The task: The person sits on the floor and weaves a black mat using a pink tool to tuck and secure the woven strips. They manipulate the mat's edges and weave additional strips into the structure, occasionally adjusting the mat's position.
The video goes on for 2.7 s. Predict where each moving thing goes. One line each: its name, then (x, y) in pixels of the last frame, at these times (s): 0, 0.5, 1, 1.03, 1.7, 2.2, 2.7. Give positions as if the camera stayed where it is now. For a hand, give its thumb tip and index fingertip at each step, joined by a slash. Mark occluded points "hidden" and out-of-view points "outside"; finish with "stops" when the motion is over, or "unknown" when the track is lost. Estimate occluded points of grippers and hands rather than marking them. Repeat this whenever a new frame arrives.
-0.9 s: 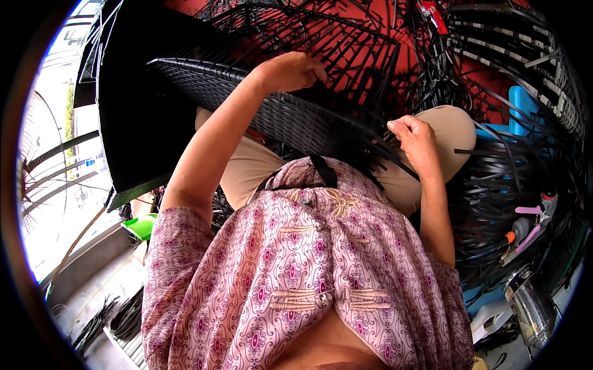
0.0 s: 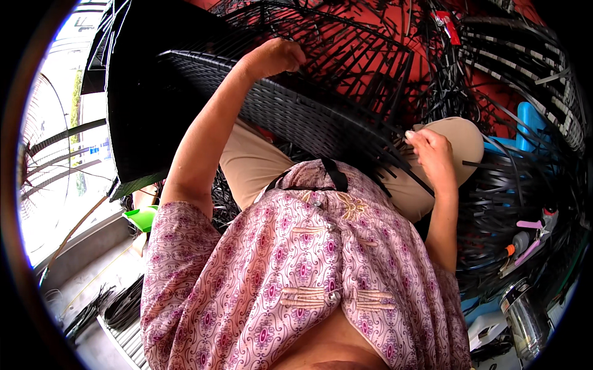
black woven mat: (304, 109) (300, 108) (296, 105) (296, 104) stops
left hand: (295, 71)/(301, 67) (285, 63)/(295, 61) (272, 65)/(274, 61) (271, 64)/(274, 61) (255, 56)/(261, 53) (252, 54)/(257, 50) (238, 53)/(245, 49)

